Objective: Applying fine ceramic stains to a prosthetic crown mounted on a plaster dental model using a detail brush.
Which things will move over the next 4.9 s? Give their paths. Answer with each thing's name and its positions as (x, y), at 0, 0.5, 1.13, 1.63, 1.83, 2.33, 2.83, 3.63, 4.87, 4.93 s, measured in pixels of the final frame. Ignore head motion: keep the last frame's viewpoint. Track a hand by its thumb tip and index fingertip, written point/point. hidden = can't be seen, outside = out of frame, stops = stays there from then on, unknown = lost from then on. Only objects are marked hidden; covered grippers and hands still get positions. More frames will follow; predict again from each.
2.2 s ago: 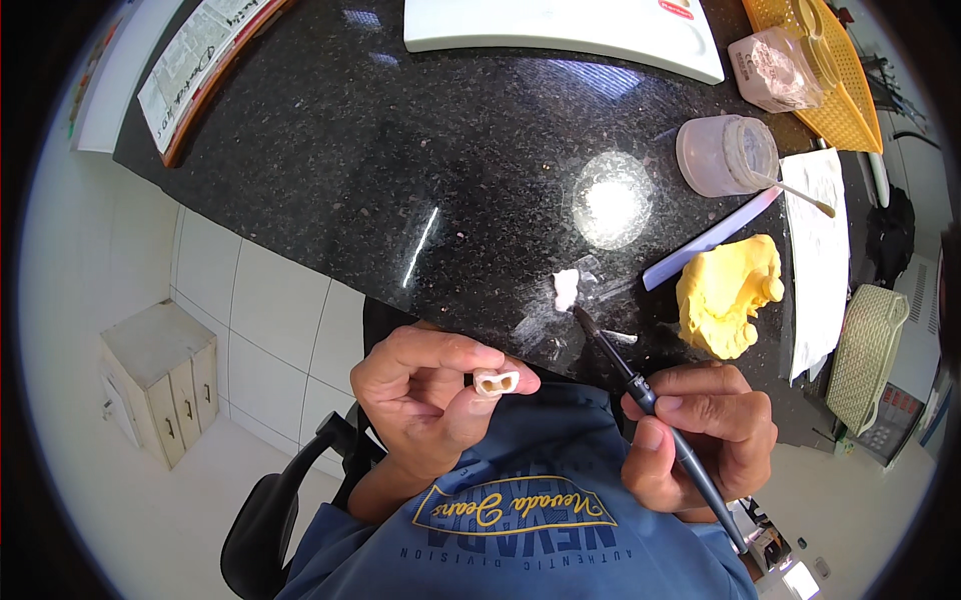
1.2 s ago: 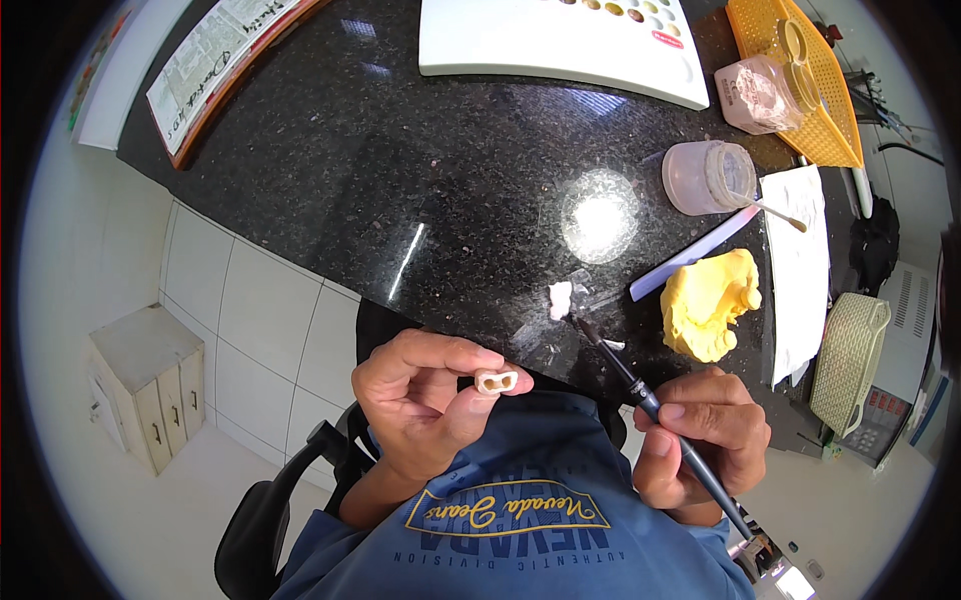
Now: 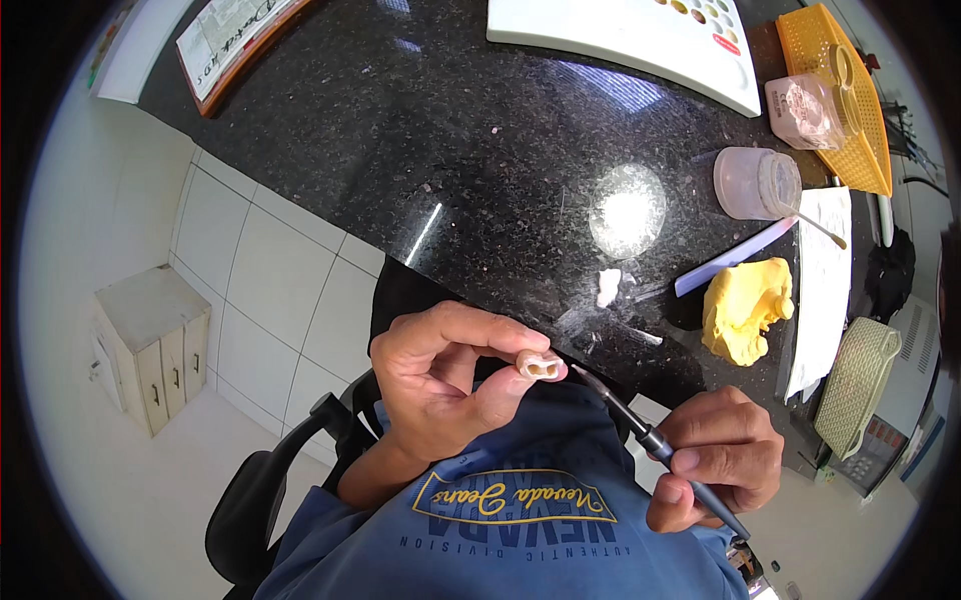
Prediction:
white ceramic dental crown: (541, 366) (529, 369) (522, 372) (521, 371) (522, 371) (522, 372) (526, 372) (520, 374) (532, 373) (532, 373)
dark detail brush: (661, 450) (653, 450) (645, 458) (642, 457) (647, 456) (679, 449) (711, 441) (682, 414) (650, 459) (650, 459)
left hand: (535, 374)/(524, 339) (525, 378)/(518, 345) (510, 371)/(511, 346) (510, 372)/(511, 345) (511, 376)/(511, 348) (509, 374)/(510, 348) (513, 376)/(513, 348) (512, 376)/(503, 343) (517, 380)/(516, 346) (517, 380)/(516, 346)
right hand: (642, 469)/(682, 457) (628, 478)/(669, 456) (621, 485)/(661, 463) (617, 494)/(654, 464) (623, 496)/(663, 465) unknown

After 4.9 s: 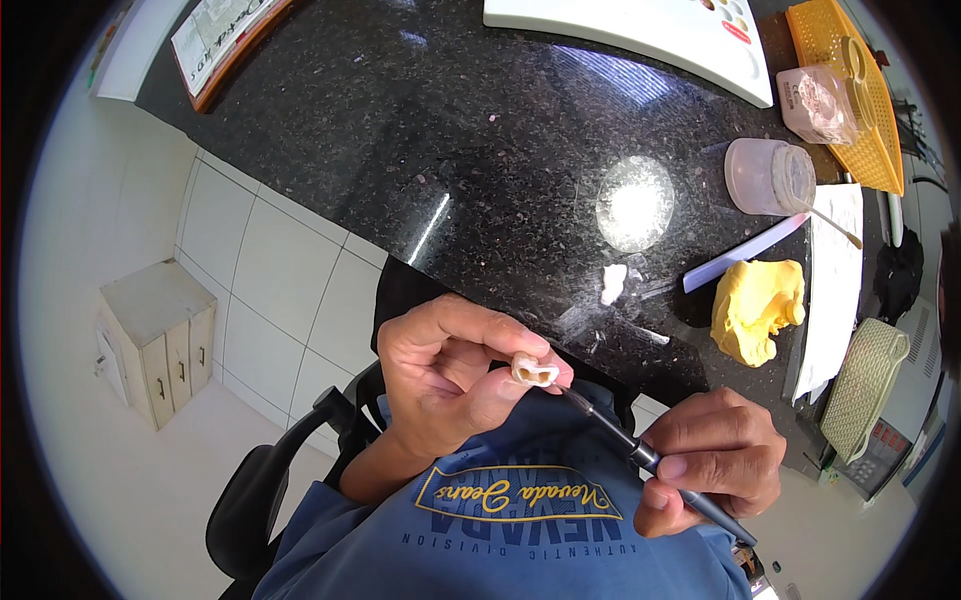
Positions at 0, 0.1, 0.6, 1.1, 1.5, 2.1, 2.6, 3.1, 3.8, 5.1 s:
dark detail brush: (655, 463) (654, 463) (658, 462) (654, 466) (652, 465) (651, 465) (698, 439) (685, 418) (685, 419) (673, 455)
left hand: (518, 379)/(518, 343) (518, 379)/(518, 343) (520, 376)/(520, 342) (520, 379)/(520, 342) (518, 379)/(518, 343) (519, 382)/(518, 343) (516, 380)/(513, 344) (529, 383)/(522, 350) (530, 385)/(522, 348) (539, 386)/(536, 350)
right hand: (623, 492)/(667, 465) (621, 496)/(666, 464) (624, 494)/(669, 465) (621, 495)/(661, 465) (621, 496)/(660, 464) (619, 499)/(659, 467) (668, 447)/(694, 431) (652, 408)/(698, 395) (648, 409)/(690, 400) (646, 471)/(685, 458)

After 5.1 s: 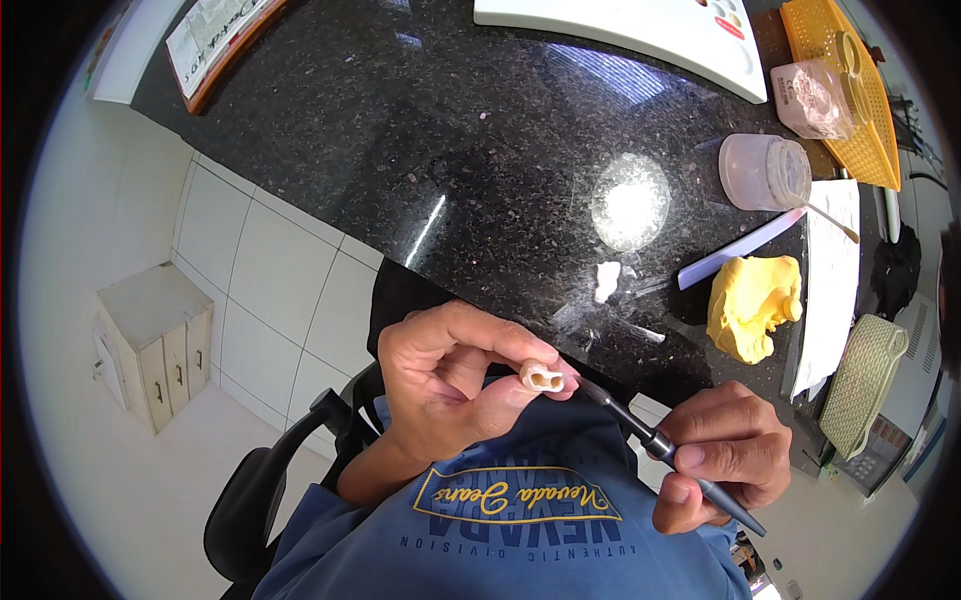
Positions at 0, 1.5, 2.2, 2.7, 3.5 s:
dark detail brush: (668, 453) (660, 456) (717, 427) (682, 421) (688, 424)
right hand: (641, 469)/(680, 456) (634, 478)/(672, 459) (675, 446)/(713, 426) (637, 403)/(690, 398) (665, 448)/(705, 428)

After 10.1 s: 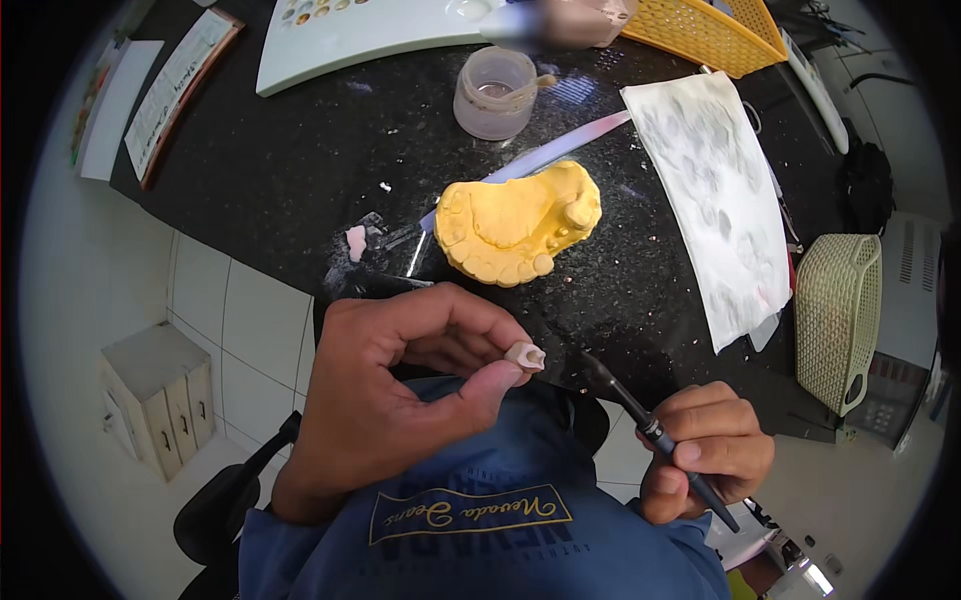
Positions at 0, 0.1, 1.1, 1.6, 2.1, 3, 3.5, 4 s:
dark detail brush: (661, 441) (650, 437) (643, 437) (646, 437) (646, 437) (646, 436) (786, 399) (702, 168)
stained white paper tissue: (721, 202) (721, 202) (721, 202) (721, 202) (721, 202) (721, 202) (721, 202) (700, 146)
right hand: (644, 456)/(680, 440) (634, 453)/(669, 439) (618, 450)/(649, 438) (621, 448)/(653, 435) (622, 453)/(655, 439) (622, 452)/(655, 438) (725, 461)/(777, 429) (666, 160)/(685, 137)

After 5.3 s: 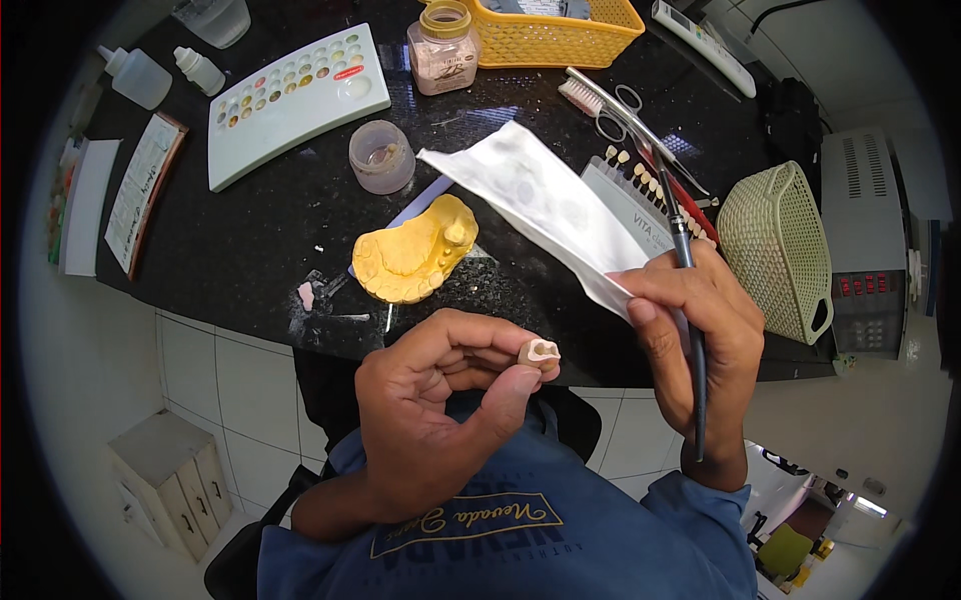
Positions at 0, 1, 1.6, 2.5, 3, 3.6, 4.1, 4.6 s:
white ceramic dental crown: (539, 354) (557, 360) (557, 360) (540, 357) (524, 374) (512, 362) (508, 361) (494, 356)
dark detail brush: (688, 292) (642, 314) (636, 318) (730, 289) (734, 267) (670, 348) stops
stained white paper tissue: (544, 207) (505, 242) (503, 244) (594, 220) (685, 192) (676, 219) stops
left hand: (528, 371)/(526, 339) (555, 371)/(546, 342) (553, 373)/(547, 344) (530, 373)/(530, 338) (503, 379)/(516, 351) (489, 374)/(513, 352) (493, 383)/(497, 341) (471, 365)/(503, 354)
right hand: (633, 299)/(627, 271) (589, 366)/(582, 333) (589, 363)/(579, 336) (701, 272)/(687, 256) (702, 245)/(712, 224) (524, 413)/(627, 375) (513, 390)/(606, 376) (492, 404)/(594, 389)

